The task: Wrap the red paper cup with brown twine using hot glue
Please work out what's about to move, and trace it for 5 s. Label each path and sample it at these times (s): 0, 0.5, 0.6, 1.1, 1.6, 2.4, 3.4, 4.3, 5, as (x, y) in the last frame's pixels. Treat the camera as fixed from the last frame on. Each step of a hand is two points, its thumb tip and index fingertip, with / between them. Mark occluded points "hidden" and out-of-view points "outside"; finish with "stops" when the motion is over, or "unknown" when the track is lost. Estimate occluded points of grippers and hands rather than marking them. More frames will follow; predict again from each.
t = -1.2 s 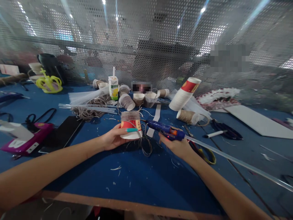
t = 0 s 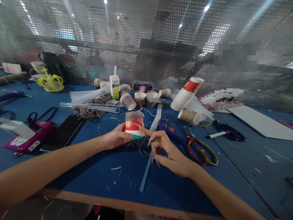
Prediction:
red paper cup partly wrapped in twine: (135, 125) (135, 125) (135, 125) (135, 126) (139, 133) (154, 125) (139, 126) (138, 126) (138, 124)
left hand: (136, 137)/(140, 126) (132, 138)/(140, 125) (131, 138)/(140, 125) (128, 138)/(140, 126) (129, 144)/(145, 136) (120, 120)/(118, 122) (141, 136)/(137, 125) (140, 137)/(133, 126) (137, 131)/(135, 122)
right hand: (156, 156)/(152, 145) (155, 146)/(157, 139) (156, 143)/(158, 138) (164, 131)/(167, 129) (144, 149)/(158, 123) (156, 133)/(170, 121) (151, 148)/(151, 145) (148, 146)/(150, 146) (164, 134)/(170, 130)

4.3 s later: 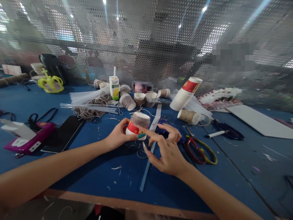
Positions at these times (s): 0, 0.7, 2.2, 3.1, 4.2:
blue hot glue gun: (167, 130) (167, 130) (179, 136) hidden (172, 140)
left hand: (140, 136)/(133, 126) (137, 131)/(135, 122) (142, 139)/(139, 125) (141, 138)/(140, 125) (139, 141)/(139, 126)
right hand: (148, 145)/(150, 145) (164, 133)/(169, 130) (158, 135)/(154, 134) unknown

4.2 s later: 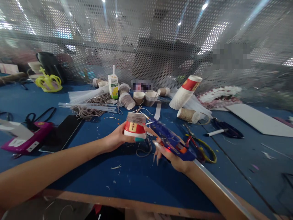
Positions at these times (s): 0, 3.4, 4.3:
blue hot glue gun: (171, 139) (181, 128) (178, 130)
left hand: (138, 140)/(139, 125) (134, 137)/(137, 122) (133, 128)/(137, 124)
right hand: (154, 141)/(158, 142) (162, 130)/(164, 134) (162, 130)/(161, 142)

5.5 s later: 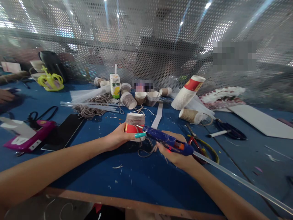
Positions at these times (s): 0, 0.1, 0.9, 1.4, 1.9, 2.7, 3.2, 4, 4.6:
blue hot glue gun: (169, 141) (169, 141) (169, 141) (170, 141) (172, 140) (173, 137) (169, 125) (170, 128) (170, 128)
left hand: (141, 135)/(142, 126) (141, 136)/(142, 126) (144, 138)/(143, 128) (143, 138)/(143, 128) (139, 135)/(141, 127) (137, 134)/(139, 124) (137, 132)/(137, 123) (133, 120)/(138, 123) (136, 124)/(137, 123)
right hand: (156, 140)/(160, 148) (156, 141)/(158, 147) (155, 140)/(161, 149) (155, 140)/(162, 149) (158, 140)/(164, 147) (159, 137)/(166, 144) (163, 128)/(172, 129) (160, 153)/(153, 144) (157, 150)/(156, 139)

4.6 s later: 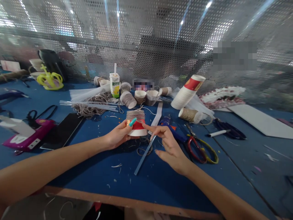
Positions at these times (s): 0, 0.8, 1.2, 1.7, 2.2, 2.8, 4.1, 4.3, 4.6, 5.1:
red paper cup partly wrapped in twine: (136, 123) (137, 124) (137, 124) (137, 125) (137, 125) (138, 126) (137, 126) (137, 126) (136, 126) (140, 134)
left hand: (135, 123)/(137, 122) (134, 122)/(138, 122) (134, 122)/(139, 123) (134, 123)/(139, 123) (133, 122)/(139, 122) (136, 128)/(140, 124) (134, 135)/(143, 125) (132, 133)/(143, 126) (130, 131)/(142, 124) (134, 138)/(145, 128)
right hand: (156, 149)/(155, 138) (164, 143)/(161, 133) (168, 132)/(165, 129) (164, 138)/(163, 135) (168, 127)/(167, 129) (154, 145)/(153, 142) (156, 147)/(153, 144) (159, 142)/(158, 141) (168, 131)/(166, 134) (142, 157)/(163, 139)

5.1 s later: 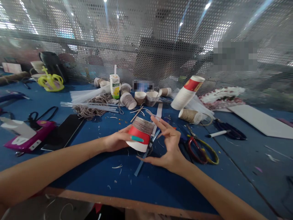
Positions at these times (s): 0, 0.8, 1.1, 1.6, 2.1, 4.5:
red paper cup partly wrapped in twine: (141, 134) (139, 125) (139, 129) (135, 127) stops
blue hot glue gun: (171, 129) (171, 129) (169, 129) (179, 116) (181, 119) (175, 133)
left hand: (134, 139)/(145, 129) (134, 135)/(143, 128) (135, 144)/(144, 130) (136, 144)/(142, 130) (137, 134)/(138, 125) (136, 138)/(141, 127)
right hand: (142, 157)/(163, 140) (174, 133)/(177, 122) (170, 139)/(174, 130) (177, 122)/(177, 118) (174, 123)/(170, 126) (162, 139)/(166, 150)

